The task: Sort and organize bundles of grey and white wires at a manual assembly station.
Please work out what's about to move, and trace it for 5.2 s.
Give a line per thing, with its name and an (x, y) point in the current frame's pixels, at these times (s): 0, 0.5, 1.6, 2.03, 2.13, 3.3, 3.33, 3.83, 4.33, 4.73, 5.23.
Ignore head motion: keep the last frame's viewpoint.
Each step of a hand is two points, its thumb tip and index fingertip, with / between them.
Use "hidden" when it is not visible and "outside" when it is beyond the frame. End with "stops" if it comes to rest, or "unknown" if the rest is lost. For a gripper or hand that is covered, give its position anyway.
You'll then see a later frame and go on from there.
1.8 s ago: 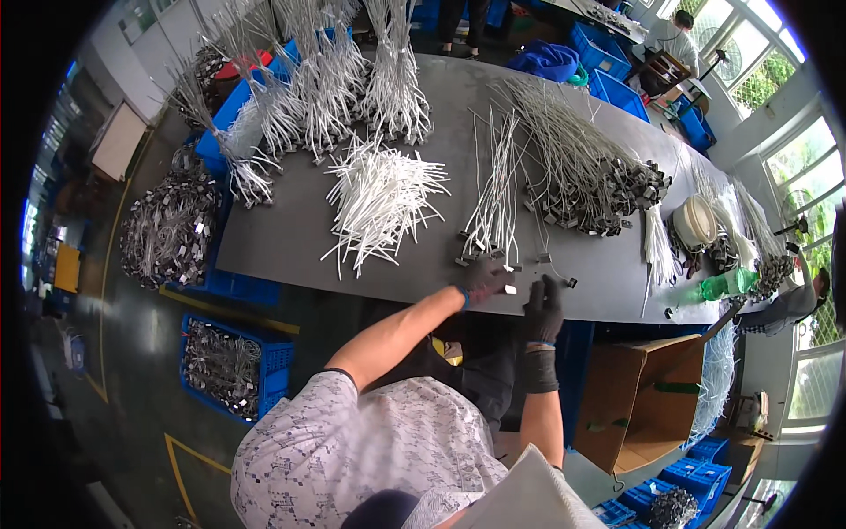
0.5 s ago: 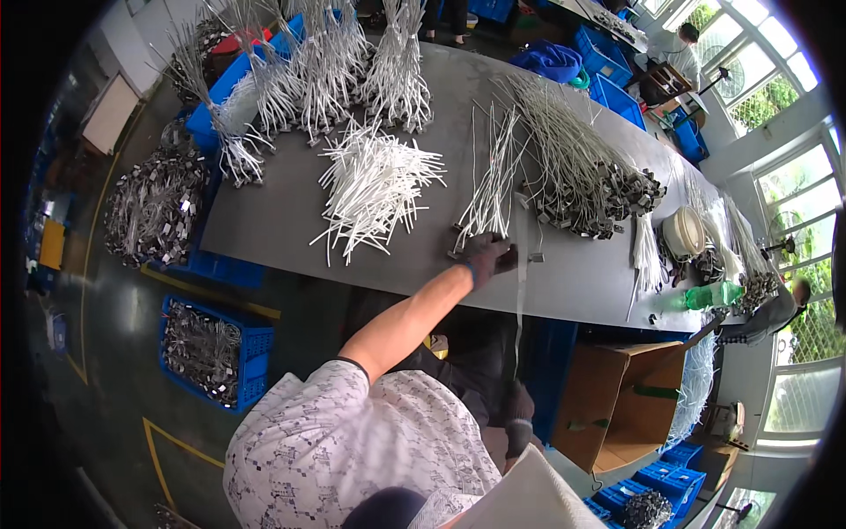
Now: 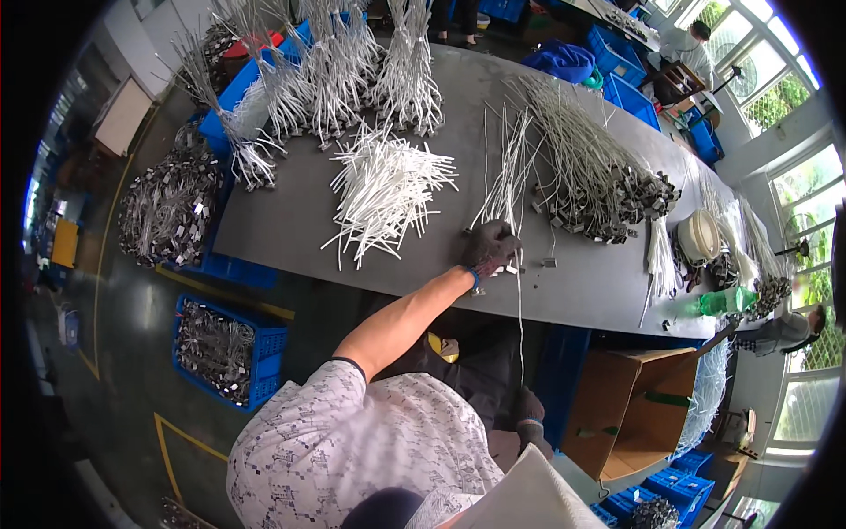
grey wire with connector: (520, 311) (543, 196) hidden hidden hidden hidden hidden hidden hidden hidden hidden
grey wire with connector: hidden hidden (550, 268) (551, 292) (507, 288) (503, 268) (511, 262) (478, 240) (510, 192) hidden hidden
white sleeve tube: (513, 225) (532, 262) hidden hidden hidden hidden hidden hidden hidden hidden hidden
white sleeve tube: hidden hidden hidden hidden (492, 208) (500, 216) (511, 225) (475, 218) (512, 239) hidden hidden
left hand: (511, 232)/(509, 237) (526, 297)/(518, 299) (452, 196)/(449, 198) (510, 241)/(512, 244) (511, 226)/(511, 229) (515, 242)/(513, 246) (517, 249)/(514, 252) (472, 191)/(482, 192) (509, 254)/(508, 264) (472, 231)/(463, 230) (419, 227)/(413, 227)
right hand: (515, 395)/(517, 393) (527, 301)/(544, 287) (553, 359)/(561, 355) (518, 389)/(520, 388) (513, 376)/(516, 375) (518, 356)/(519, 349) (519, 342)/(520, 335) (512, 335)/(504, 338) (525, 253)/(507, 258) (528, 213)/(532, 213) (550, 249)/(542, 249)

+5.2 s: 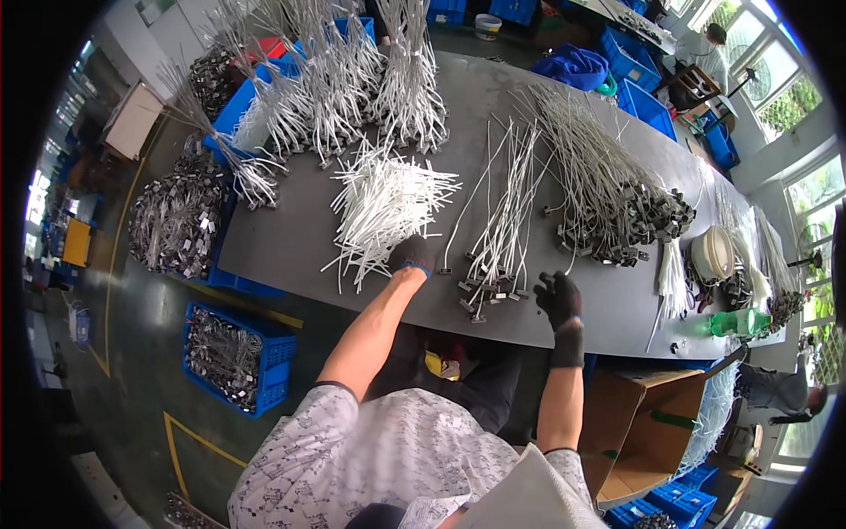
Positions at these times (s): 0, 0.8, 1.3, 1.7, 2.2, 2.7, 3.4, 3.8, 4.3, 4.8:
grey wire with connector: (576, 231) (527, 319) (516, 334) (528, 337) (514, 232) (523, 236) hidden hidden hidden hidden
grey wire with connector: hidden hidden hidden hidden hidden hidden (574, 247) (565, 273) (563, 326) (519, 334)
white sleeve tube: hidden hidden (475, 203) (526, 279) (524, 318) (522, 277) hidden hidden hidden hidden
white sleeve tube: hidden hidden hidden hidden hidden hidden hidden hidden (454, 253) (474, 195)
left hand: (425, 246)/(420, 245) (510, 258)/(512, 260) (495, 226)/(497, 228) (524, 277)/(523, 280) (530, 338)/(524, 332) (518, 307)/(506, 310) (467, 241)/(457, 235) (428, 246)/(421, 243) (461, 269)/(464, 271) (492, 211)/(496, 216)
right hand: (560, 274)/(552, 273) (520, 402)/(521, 398) (511, 417)/(515, 416) (510, 420)/(513, 418) (535, 353)/(525, 344) (542, 307)/(528, 305) (566, 276)/(576, 279) (550, 359)/(549, 354) (511, 432)/(512, 430) (521, 417)/(524, 417)

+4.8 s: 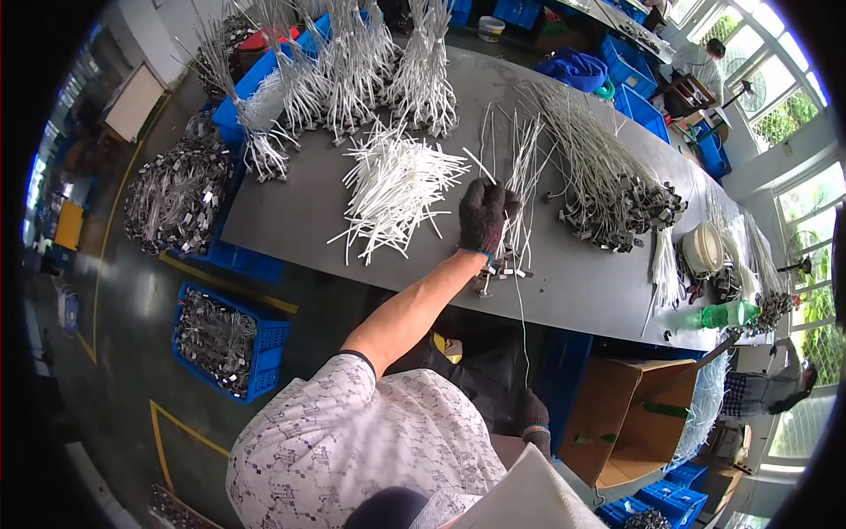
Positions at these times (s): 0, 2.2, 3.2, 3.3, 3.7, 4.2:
bundle of white-sleeved grey wires: (521, 198) (521, 198) (513, 210) (513, 215) (524, 262) (548, 152)
grey wire with connector: (521, 307) (534, 205) hidden hidden hidden hidden
white sleeve tube: (482, 169) (527, 245) hidden hidden hidden hidden
left hand: (499, 184)/(502, 189) (517, 262)/(503, 271) (519, 257)/(512, 257) (523, 265)/(516, 264) (545, 247)/(550, 256) (583, 181)/(583, 145)
right hand: (520, 396)/(523, 397) (534, 284)/(526, 281) (502, 238)/(516, 240) (510, 250)/(521, 247) (532, 321)/(535, 314) (537, 253)/(575, 221)

